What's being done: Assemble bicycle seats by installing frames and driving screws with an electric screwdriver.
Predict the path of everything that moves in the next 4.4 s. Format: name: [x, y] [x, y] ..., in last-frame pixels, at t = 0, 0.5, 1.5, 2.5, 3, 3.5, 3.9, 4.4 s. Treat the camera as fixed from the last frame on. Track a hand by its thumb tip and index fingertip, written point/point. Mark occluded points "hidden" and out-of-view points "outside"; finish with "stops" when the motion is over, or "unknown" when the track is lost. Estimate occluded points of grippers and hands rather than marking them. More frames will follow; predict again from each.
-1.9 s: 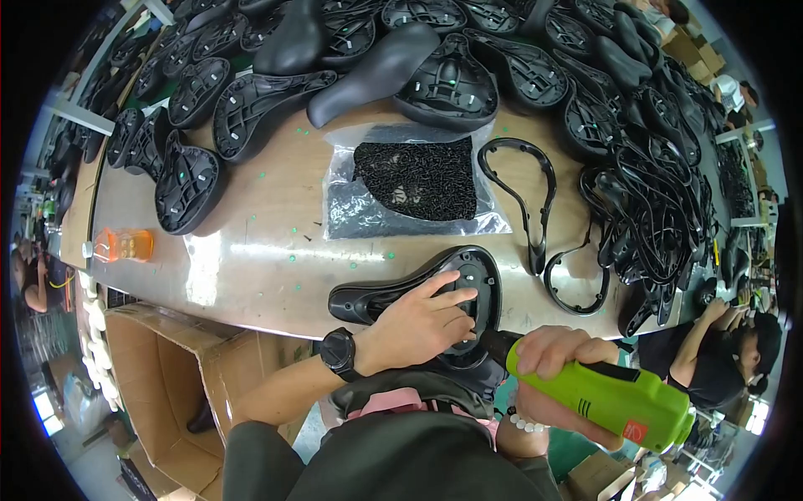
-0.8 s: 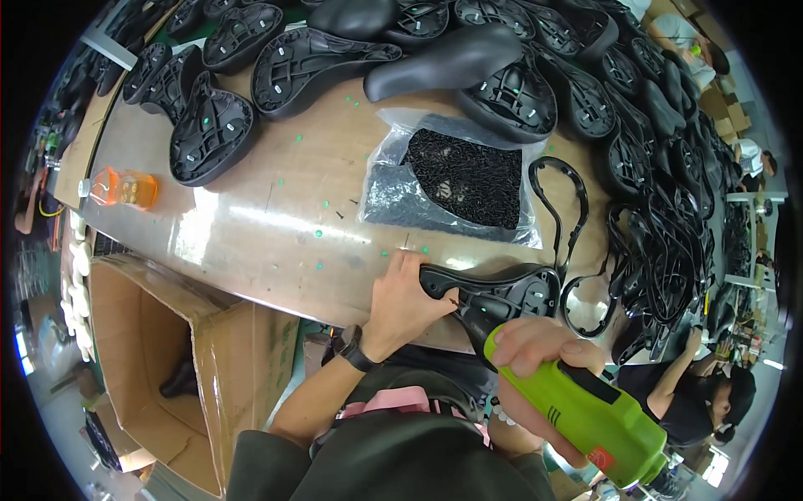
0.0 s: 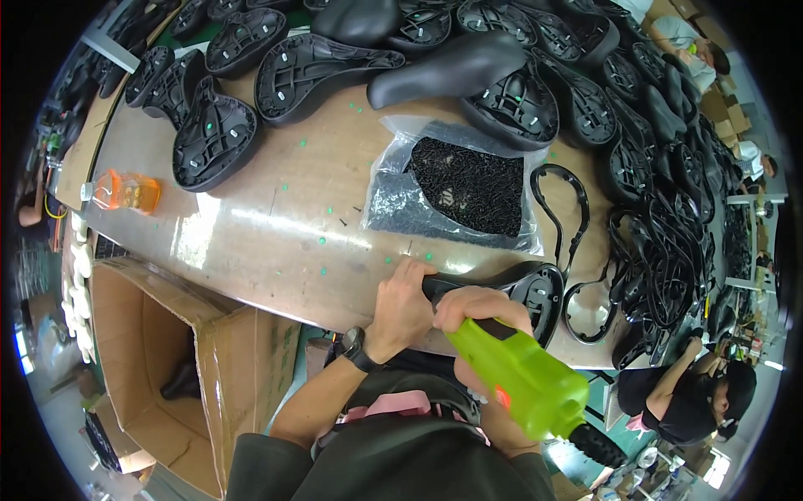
green electric screwdriver: [514, 373] [612, 344] [622, 405] [622, 422] [618, 411] [610, 391] [601, 358] [582, 350]
black bicycle seat with rim frame: [508, 296] [498, 314] [498, 314] [498, 314] [498, 314] [495, 315] [489, 315] [488, 314]
left hand: [446, 295]/[430, 271] [444, 190]/[431, 176] [432, 188]/[424, 183] [488, 299]/[490, 289] [495, 334]/[498, 321] [470, 308]/[474, 282] [468, 305]/[478, 285] [462, 308]/[475, 283]
right hand: [466, 356]/[471, 311] [654, 389]/[631, 296] [615, 473]/[646, 348] [595, 489]/[640, 379] [602, 481]/[631, 367] [587, 455]/[608, 345] [570, 376]/[574, 310] [561, 392]/[542, 295]

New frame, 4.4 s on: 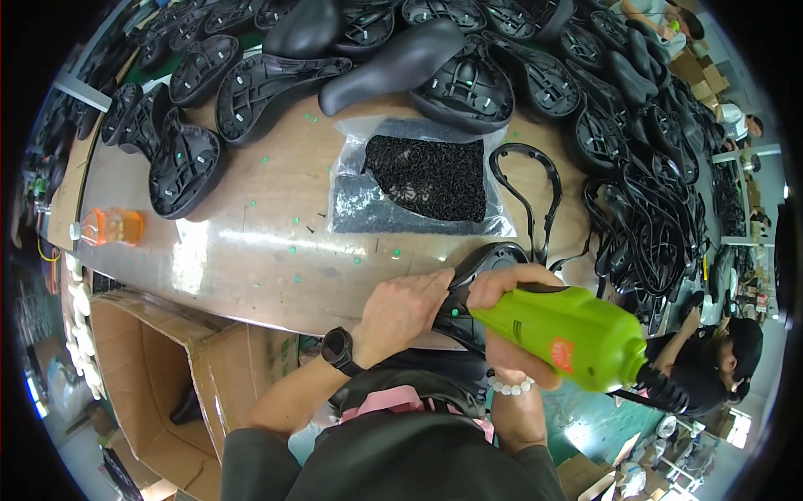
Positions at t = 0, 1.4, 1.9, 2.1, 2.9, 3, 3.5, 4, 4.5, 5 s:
green electric screwdriver: [552, 328] [591, 399] [549, 415] [523, 429] [611, 397] [616, 395] [625, 391] [622, 295] [604, 272] [608, 318]
black bicycle seat with rim frame: [464, 303] [472, 306] [470, 307] [467, 305] [486, 306] [486, 306] [486, 306] [486, 306] [480, 309] [477, 313]
left hand: [437, 300]/[446, 273] [462, 335]/[464, 314] [449, 344]/[436, 329] [449, 343]/[433, 330] [408, 169]/[404, 159] [410, 171]/[407, 163] [488, 333]/[494, 318] [422, 176]/[416, 160] [493, 278]/[486, 266] [496, 299]/[500, 282]
right hand: [530, 376]/[504, 276] [586, 469]/[577, 352] [511, 425]/[529, 369] [482, 399]/[490, 375] [618, 459]/[606, 348] [620, 457]/[612, 348] [622, 464]/[632, 353] [626, 367]/[613, 245] [614, 329]/[574, 222] [618, 383]/[585, 269]

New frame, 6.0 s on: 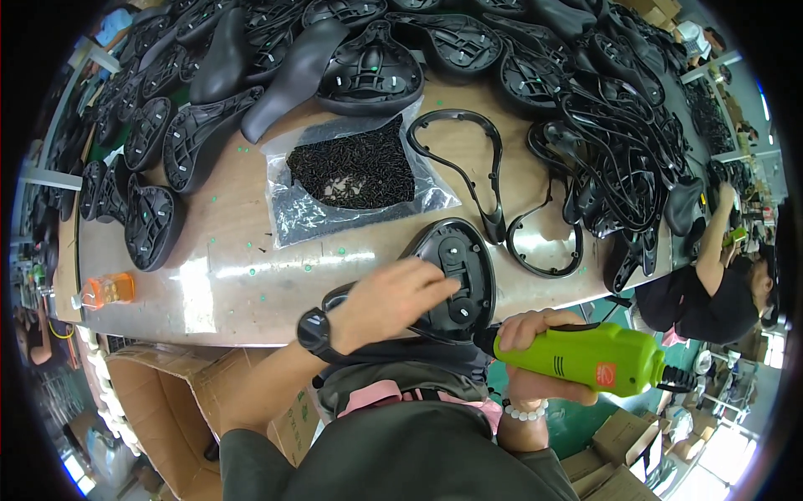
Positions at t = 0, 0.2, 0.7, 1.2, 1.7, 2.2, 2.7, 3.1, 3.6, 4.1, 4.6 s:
green electric screwdriver: [571, 353] [568, 358] [593, 392] [592, 380] [613, 343] [580, 302] [575, 305] [596, 318] [597, 318] [606, 336] [603, 325]
black bicycle seat with rim frame: [429, 286] [428, 284] [428, 283] [430, 285] [394, 288] [259, 295] [161, 469] hidden hidden hidden hidden
black bicycle seat: [299, 74] [299, 74] [299, 74] [299, 74] [299, 74] [299, 74] [299, 74] [286, 51] [393, 267] [412, 266] [412, 266]
black plastic seat rim frame: [464, 164] [464, 164] [464, 164] [464, 164] [464, 164] [464, 164] [464, 164] [464, 164] [464, 164] [463, 152] [469, 214]
left hand: [423, 296]/[451, 273] [433, 295]/[453, 269] [447, 303]/[447, 295] [454, 317]/[454, 286] [353, 286]/[341, 260] [246, 308]/[252, 291] [245, 229]/[235, 206] [269, 111]/[249, 81] [347, 293]/[337, 277] [509, 226]/[486, 207] [398, 297]/[385, 281]
right hand: [592, 420]/[547, 319] [584, 418]/[543, 323] [596, 461]/[584, 347] [605, 453]/[592, 335] [668, 346]/[624, 301] [641, 294]/[577, 260] [633, 309]/[570, 274] [633, 325]/[577, 293] [630, 325]/[581, 299] [639, 343]/[592, 313] [639, 335]/[589, 304]

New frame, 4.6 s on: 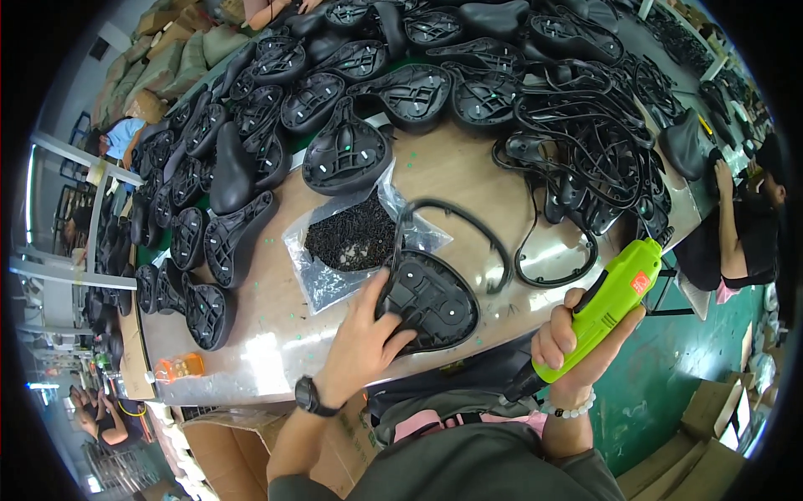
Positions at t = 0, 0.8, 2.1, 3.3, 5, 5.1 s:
green electric screwdriver: [597, 313] [566, 313] [386, 374] [537, 398] [593, 372] [608, 316]
black bicycle seat: [420, 307] [423, 312] [443, 288] [438, 309] stops
black plastic seat rim frame: [445, 250] [420, 308] [437, 287] [440, 307] stops
left hand: [411, 335]/[395, 324] [392, 374]/[364, 344] [423, 347]/[399, 315] [328, 247]/[322, 241] [434, 311]/[437, 299] [432, 281]/[421, 260]
right hand: [646, 310]/[573, 298] [623, 301]/[537, 290] [372, 384]/[361, 346] [582, 466]/[501, 361] [621, 447]/[597, 317] [613, 349]/[582, 274]

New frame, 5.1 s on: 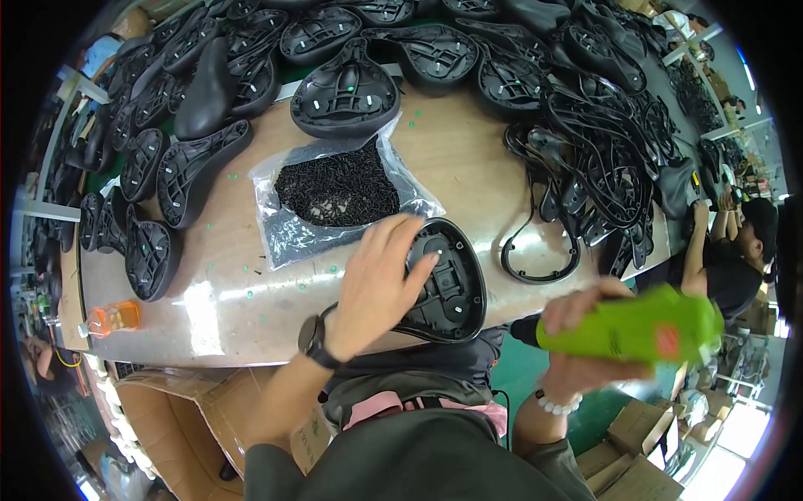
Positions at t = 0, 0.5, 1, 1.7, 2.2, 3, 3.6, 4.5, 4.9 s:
green electric screwdriver: [621, 328] [505, 293] [500, 293] [491, 290] [491, 293] [492, 291] [490, 290] [514, 213] [469, 179]
black bicycle seat: [427, 286] [430, 290] [428, 288] [422, 291] [421, 291] [417, 295] [418, 292] [405, 295] [406, 295]
black plastic seat rim frame: [429, 283] [433, 286] [430, 285] [424, 288] [424, 289] [419, 293] [420, 290] [407, 292] [408, 293]
left hand: [427, 255]/[417, 229] [449, 240]/[448, 224] [446, 233]/[441, 225] [446, 234]/[434, 231] [448, 242]/[426, 229] [413, 239]/[408, 233] [406, 252]/[403, 226] [407, 252]/[406, 233] [406, 253]/[405, 233]
right hand: [622, 359]/[601, 283] [477, 306]/[497, 295] [473, 307]/[485, 288] [468, 304]/[475, 299] [466, 308]/[472, 290] [468, 304]/[476, 293] [466, 304]/[473, 296] [568, 307]/[463, 173] [515, 229]/[419, 168]

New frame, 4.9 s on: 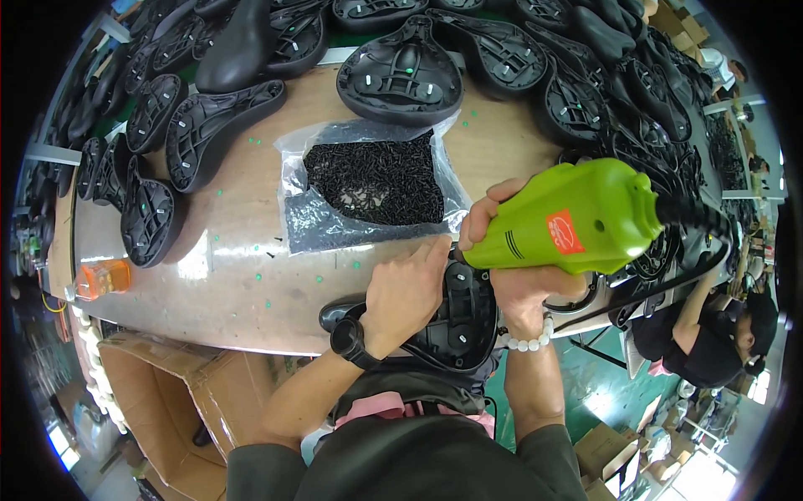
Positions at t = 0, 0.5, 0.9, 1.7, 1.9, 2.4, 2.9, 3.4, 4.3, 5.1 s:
green electric screwdriver: [552, 225] [629, 312] [630, 371] [617, 416] [629, 422] [570, 458] [521, 468] [569, 469] [607, 436] [614, 396]
black bicycle seat: [439, 313] [435, 312] [435, 312] [435, 312] [431, 305] stops
black plastic seat rim frame: [442, 311] [438, 310] [438, 310] [438, 310] [433, 303] stops
left hand: [440, 263]/[443, 241] [416, 218]/[395, 187] [349, 166]/[339, 168] [463, 350]/[471, 353] [442, 377]/[447, 353] [437, 367]/[447, 356] [438, 369]/[449, 356] [442, 343]/[440, 323] [480, 366]/[487, 353] [374, 204]/[366, 176]
right hand: [596, 301]/[488, 187] [656, 397]/[613, 240] [651, 442]/[641, 308] [647, 475]/[653, 374] [651, 477]/[666, 382] [543, 451]/[570, 429] [487, 444]/[504, 419] [548, 494]/[579, 434] [610, 491]/[623, 418] [610, 465]/[620, 360]

